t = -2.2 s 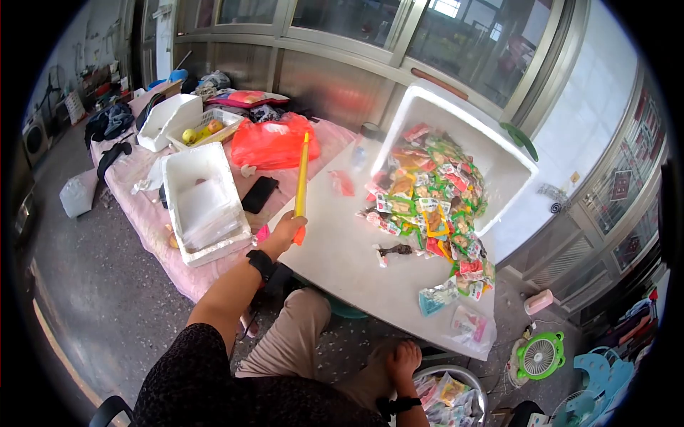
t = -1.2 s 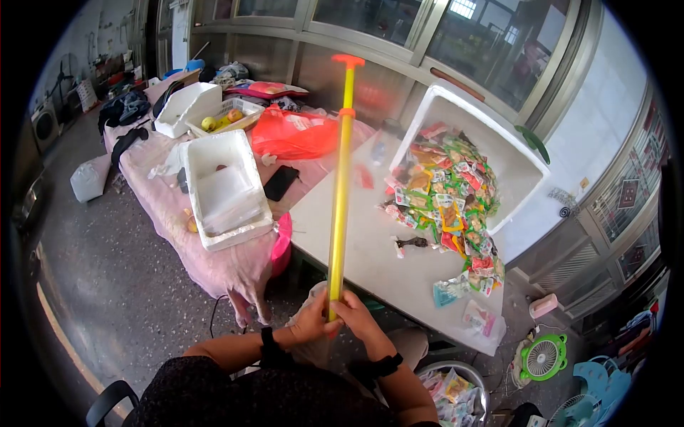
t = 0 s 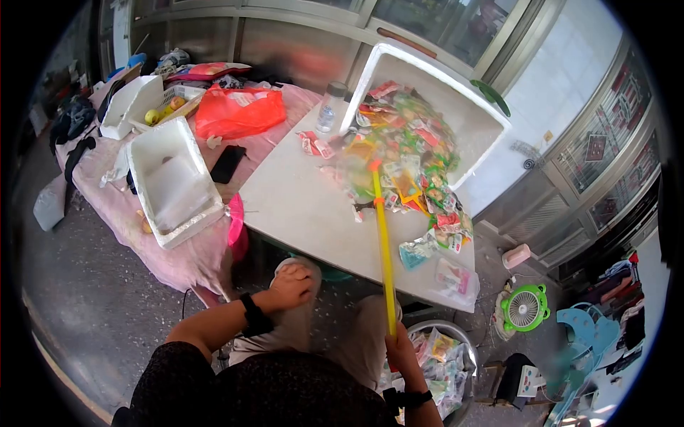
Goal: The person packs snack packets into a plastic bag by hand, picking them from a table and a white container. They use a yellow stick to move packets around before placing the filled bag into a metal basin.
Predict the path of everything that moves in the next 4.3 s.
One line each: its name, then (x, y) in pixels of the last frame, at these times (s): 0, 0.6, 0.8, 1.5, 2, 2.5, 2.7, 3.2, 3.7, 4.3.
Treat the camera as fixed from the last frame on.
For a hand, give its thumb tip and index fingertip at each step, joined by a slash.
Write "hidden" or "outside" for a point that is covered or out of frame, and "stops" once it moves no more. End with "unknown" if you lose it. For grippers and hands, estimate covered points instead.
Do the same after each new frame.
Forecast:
yellow stick with orange ends: (385, 256) (424, 222) (415, 240) (447, 243) (435, 272) (470, 284) (463, 288) (462, 294) (446, 305) (452, 316)
green snack packet with pale contents: hidden (350, 191) (310, 207) stops
orange-edged snack packet: (404, 184) (404, 189) (402, 191) (381, 226) stops
dark snack packet with red-white label: (366, 206) (326, 175) (319, 174) stops
left hand: (309, 294)/(311, 286) (317, 278)/(317, 276) (316, 277)/(316, 274) (320, 277)/(322, 273) (318, 276)/(321, 272) (320, 278)/(323, 273) (317, 277)/(320, 272) (319, 278)/(322, 274) (314, 277)/(317, 273) (304, 283)/(308, 277)
right hand: (388, 336)/(396, 322) (416, 278)/(426, 268) (408, 305)/(420, 291) (434, 299)/(443, 290) (419, 335)/(430, 323) (448, 336)/(457, 328) (441, 343)/(452, 333) (432, 368)/(446, 358) (422, 379)/(436, 367) (420, 381)/(436, 370)

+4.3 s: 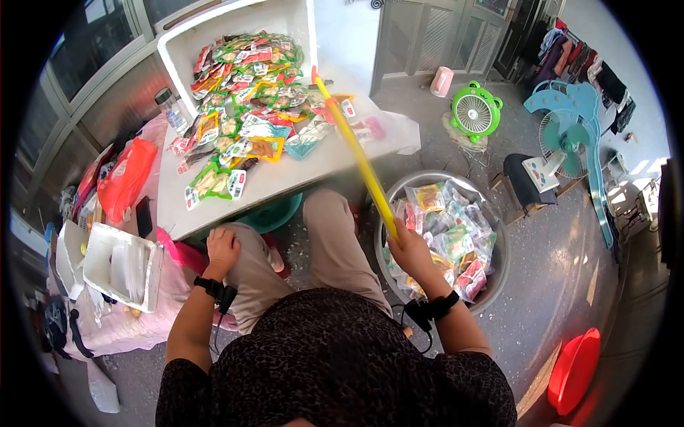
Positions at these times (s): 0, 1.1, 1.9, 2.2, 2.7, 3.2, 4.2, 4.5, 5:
yellow stick with orange ends: (360, 160) (337, 137) (279, 84) (294, 118) (235, 68) (248, 102) (223, 93) (242, 117) (255, 116)
right hand: (390, 240)/(398, 219) (372, 199)/(377, 182) (298, 118)/(300, 107) (333, 163)/(336, 147) (255, 92)/(259, 85) (282, 134)/(283, 120) (250, 120)/(253, 109) (285, 154)/(287, 137) (306, 160)/(306, 143)

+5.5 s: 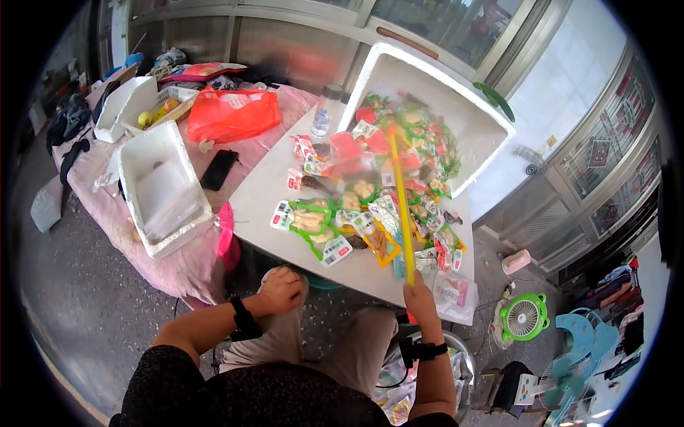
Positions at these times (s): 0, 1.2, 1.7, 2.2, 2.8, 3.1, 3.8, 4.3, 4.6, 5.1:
yellow stick with orange ends: (404, 216) (419, 253) (428, 210) (418, 227) (446, 238) (447, 237) (456, 248) (447, 270) (435, 250) (310, 235)
right hand: (407, 285)/(417, 271) (413, 324)/(424, 308) (424, 268)/(432, 256) (418, 302)/(428, 287) (431, 299)/(440, 290) (438, 278)/(445, 269) (444, 302)/(451, 294) (434, 331)/(443, 321) (416, 318)/(425, 305) (329, 309)/(330, 295)

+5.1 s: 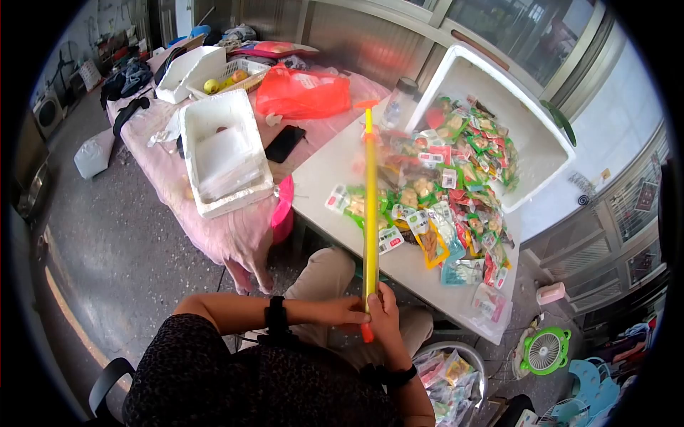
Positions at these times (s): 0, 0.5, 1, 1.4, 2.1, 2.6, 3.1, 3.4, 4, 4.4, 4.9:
yellow stick with orange ends: (371, 219) (348, 199) (314, 121) (315, 130) stops
clear plastic bag: hidden hidden hidden (234, 165) (235, 163) (238, 146) (341, 262) (341, 263) (339, 270) (342, 266) (321, 255)
left hand: (370, 319)/(369, 316) (353, 277)/(355, 261) (313, 159)/(312, 157) (294, 166)/(291, 155) (225, 168)/(221, 171) (236, 169)/(233, 170) (346, 298)/(342, 298) (341, 294)/(341, 295) (340, 291)/(340, 294) (341, 298)/(341, 296) (315, 260)/(315, 254)
right hand: (373, 296)/(376, 283) (362, 278)/(362, 266) (376, 297)/(378, 287) (402, 309)/(404, 301) (414, 316)/(417, 311) (411, 315)/(414, 310) (349, 291)/(348, 290) (352, 288)/(346, 289) (356, 289)/(349, 287) (350, 292)/(346, 294) (378, 261)/(385, 255)

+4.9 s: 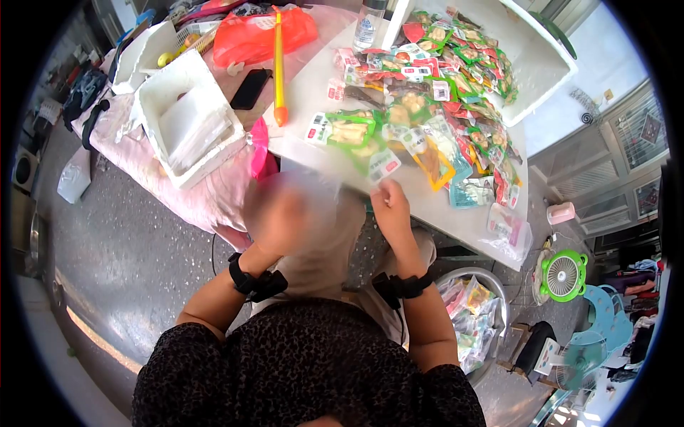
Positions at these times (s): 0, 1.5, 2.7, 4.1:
clear plastic bag: (305, 197) (333, 177) (313, 204) (286, 148)
green snack packet with white label: (375, 158) (404, 205) (324, 220) (292, 173)
green snack packet with pale contents: (341, 129) (341, 129) (341, 129) (407, 160)
left hand: (300, 204)/(299, 198) (378, 191)/(382, 181) (341, 242)/(345, 236) (276, 111)/(281, 104)
right hand: (375, 191)/(382, 183) (424, 212)/(425, 202) (355, 229)/(356, 236) (414, 180)/(413, 179)

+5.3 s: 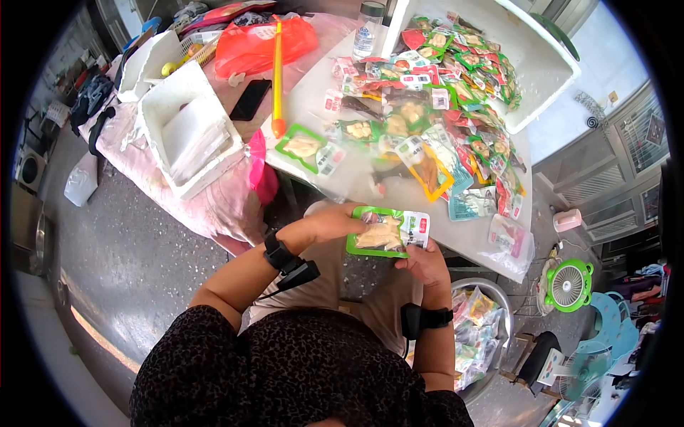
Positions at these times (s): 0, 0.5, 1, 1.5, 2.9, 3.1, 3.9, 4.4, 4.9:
clear plastic bag: (321, 162) (321, 163) (321, 164) (328, 172) (332, 172) (333, 167) (331, 168) (344, 173) (339, 174)
green snack packet with white label: (310, 149) (311, 150) (314, 154) (318, 161) (326, 152) (326, 149) (309, 143) (316, 142) hidden
green snack packet with pale contents: (387, 232) (404, 203) (387, 195) (364, 193) (355, 186) (348, 184) (335, 180) (337, 182) (330, 176)
left hand: (371, 228)/(377, 219) (345, 192)/(341, 186) (350, 192)/(348, 190) (348, 207)/(351, 200) (336, 216)/(341, 200) (347, 218)/(346, 209) (355, 157)/(359, 149) (354, 155)/(365, 139) (376, 95)/(379, 90)
right hand: (413, 243)/(408, 231) (413, 223)/(414, 212) (395, 212)/(399, 204) (375, 208)/(374, 199) (377, 202)/(375, 203) (373, 207)/(371, 209) (375, 194)/(374, 187) stops

